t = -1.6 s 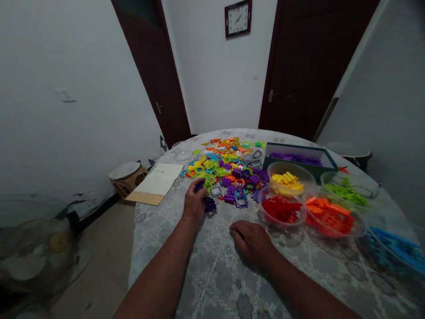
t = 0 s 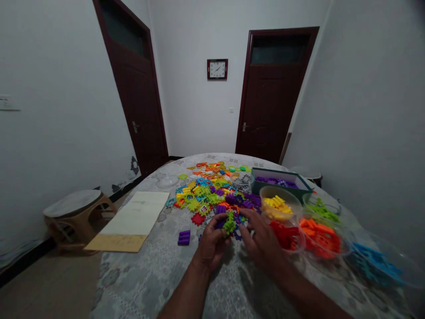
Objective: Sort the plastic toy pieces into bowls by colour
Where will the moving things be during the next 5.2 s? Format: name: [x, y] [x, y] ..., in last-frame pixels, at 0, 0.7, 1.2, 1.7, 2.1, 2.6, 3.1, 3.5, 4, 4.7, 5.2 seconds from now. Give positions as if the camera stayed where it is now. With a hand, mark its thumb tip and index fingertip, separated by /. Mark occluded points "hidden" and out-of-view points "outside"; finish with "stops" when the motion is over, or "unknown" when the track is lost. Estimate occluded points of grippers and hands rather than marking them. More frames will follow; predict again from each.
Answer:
green lattice toy piece: [230, 222] [233, 229] [235, 229] [242, 230] [242, 226] [245, 219] hidden hidden hidden hidden hidden
green lattice toy piece: hidden hidden hidden hidden [233, 239] [231, 230] [242, 233] [244, 238] [248, 240] [324, 210] hidden
flat purple toy piece: [220, 222] [225, 227] [227, 226] [232, 230] [226, 227] [223, 223] [231, 229] [233, 232] [235, 231] [235, 225] [240, 231]
solid green toothed square: hidden hidden hidden hidden hidden hidden hidden hidden hidden [236, 243] [237, 253]
left hand: [228, 233]/[225, 217] [231, 238]/[231, 220] [233, 237]/[232, 219] [238, 242]/[237, 224] [233, 234]/[231, 220] [233, 230]/[228, 217] [240, 239]/[238, 224] [241, 243]/[241, 227] [241, 243]/[242, 226] [240, 233]/[234, 214] [243, 238]/[243, 230]
right hand: [244, 224]/[240, 210] [238, 235]/[234, 229] [242, 236]/[238, 233] [240, 236]/[242, 221] [243, 235]/[247, 222] [250, 234]/[250, 210] [334, 206]/[336, 193] [269, 242]/[259, 227] [261, 248]/[253, 241] [336, 217]/[324, 208] [260, 253]/[244, 236]

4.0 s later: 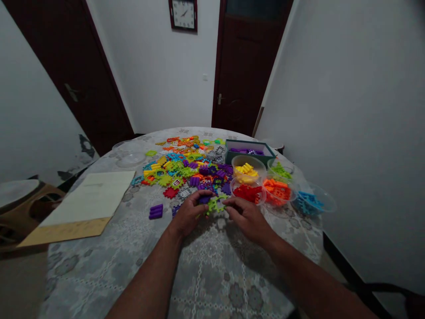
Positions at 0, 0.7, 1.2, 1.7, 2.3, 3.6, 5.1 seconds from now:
green lattice toy piece: [216, 205] [280, 171] hidden hidden hidden hidden hidden
flat purple toy piece: [205, 199] [205, 194] [209, 198] [227, 170] hidden hidden hidden
left hand: [209, 208]/[211, 194] [209, 200]/[204, 184] [212, 204]/[212, 197] [213, 206]/[216, 199] [203, 207]/[207, 191] [206, 198]/[204, 190] [213, 206]/[210, 209]
right hand: [227, 209]/[221, 205] [287, 175]/[280, 169] [227, 213]/[212, 202] [234, 170]/[227, 170] [216, 205]/[210, 197] [218, 206]/[216, 193] [217, 208]/[208, 202]

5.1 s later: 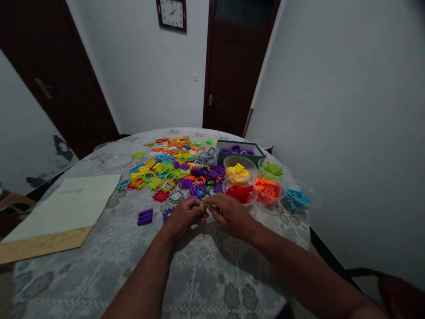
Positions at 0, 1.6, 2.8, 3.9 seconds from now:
left hand: [207, 207]/[203, 210] [160, 190]/[161, 193] [169, 167]/[161, 164] [172, 195]/[162, 191]
right hand: [211, 209]/[202, 204] [189, 230]/[182, 223] [187, 234]/[178, 239] [183, 239]/[178, 227]

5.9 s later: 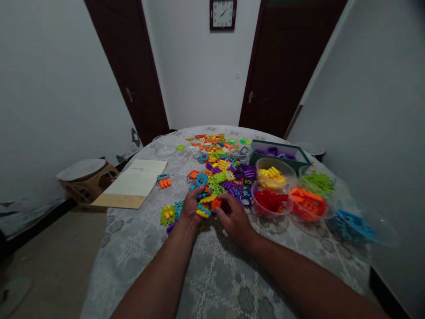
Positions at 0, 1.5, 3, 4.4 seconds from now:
blue toothed toy piece: hidden [216, 184] [331, 193] hidden
orange lattice toy piece: hidden hidden [230, 196] [283, 192]
yellow toothed square: [208, 199] [217, 208] [225, 216] [224, 220]
blue toothed ring piece: [204, 209] [214, 217] [219, 225] [218, 227]
yellow ridged toy piece: [202, 214] [209, 219] [215, 225] [214, 228]
left hand: [207, 187]/[207, 187] [220, 193]/[218, 188] [232, 201]/[229, 189] [234, 199]/[232, 195]
right hand: [218, 209]/[216, 200] [293, 172]/[289, 167] [338, 200]/[337, 190] [288, 193]/[280, 183]

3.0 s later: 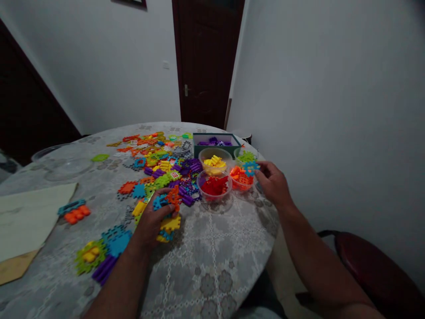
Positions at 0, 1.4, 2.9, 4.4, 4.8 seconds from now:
orange lattice toy piece: [174, 199] [220, 178] hidden hidden hidden
blue lattice toy piece: [160, 203] [162, 205] [260, 172] hidden hidden
blue square frame piece: hidden hidden [165, 210] [264, 168] [267, 180]
left hand: [176, 205]/[172, 193] [176, 202]/[176, 197] [157, 189]/[176, 195] [150, 189]/[176, 189] [143, 191]/[171, 190]
right hand: [255, 171]/[254, 164] [223, 177]/[216, 171] [253, 176]/[255, 174] [266, 170]/[267, 166] [263, 177]/[261, 171]

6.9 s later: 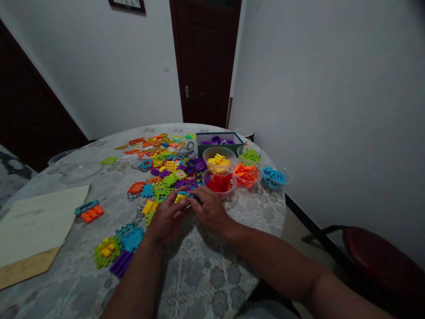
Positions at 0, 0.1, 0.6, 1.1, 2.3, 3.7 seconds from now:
purple ridged toy piece: [122, 263] [122, 263] [122, 263] [122, 263] [122, 263] [136, 248]
blue toothed ring piece: [185, 194] [188, 193] [240, 170] [269, 172] hidden hidden
yellow ridged toy piece: [181, 199] [187, 201] [189, 200] [191, 201] [210, 168] hidden
cluster of green, yellow and blue pieces: [119, 245] [119, 245] [119, 245] [119, 245] [119, 245] [146, 231]
left hand: [187, 199]/[186, 188] [190, 200]/[190, 192] [190, 199]/[189, 193] [191, 197]/[190, 194] [187, 198]/[185, 201] [157, 247]/[137, 217]
right hand: [189, 200]/[184, 197] [192, 197]/[188, 195] [244, 170]/[243, 163] [273, 168]/[271, 165] [216, 170]/[214, 166] [180, 220]/[176, 202]

